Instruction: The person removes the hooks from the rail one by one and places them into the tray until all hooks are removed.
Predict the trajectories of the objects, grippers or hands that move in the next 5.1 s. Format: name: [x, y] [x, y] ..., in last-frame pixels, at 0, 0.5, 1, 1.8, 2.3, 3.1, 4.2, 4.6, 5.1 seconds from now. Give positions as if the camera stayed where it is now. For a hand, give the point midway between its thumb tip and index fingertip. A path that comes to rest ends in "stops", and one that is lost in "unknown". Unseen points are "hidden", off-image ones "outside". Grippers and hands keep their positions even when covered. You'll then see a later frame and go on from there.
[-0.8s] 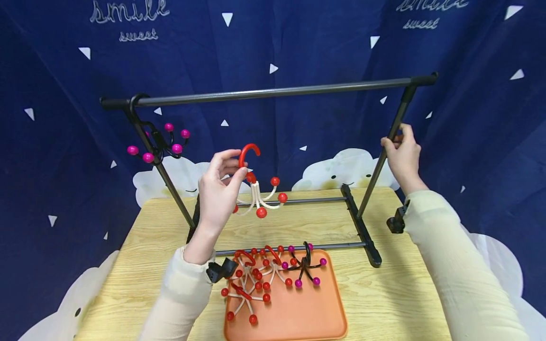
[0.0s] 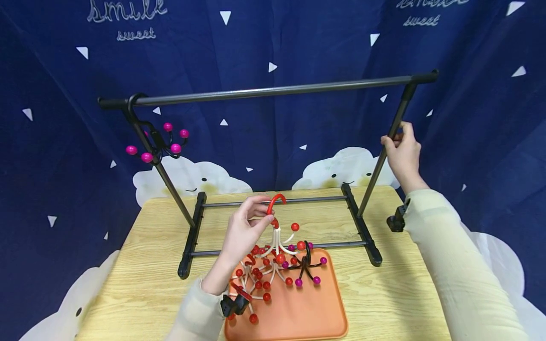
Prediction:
white multi-prong hook with red balls: [276, 235] [284, 262] [287, 283] [283, 297] [287, 302] [279, 300] [279, 305] stops
left hand: [274, 207] [284, 236] [290, 261] [287, 286] [293, 297] [282, 295] [267, 256] [232, 212] [187, 163]

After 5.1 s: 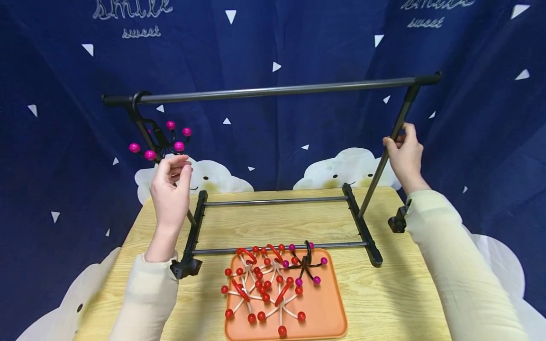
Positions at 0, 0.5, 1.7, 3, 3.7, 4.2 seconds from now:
black multi-prong hook with pink balls: [159, 135] [159, 135] [170, 131] [237, 171] [281, 220] [307, 253]
left hand: [191, 161] [155, 121] [150, 105] [225, 149] [278, 204] [308, 235]

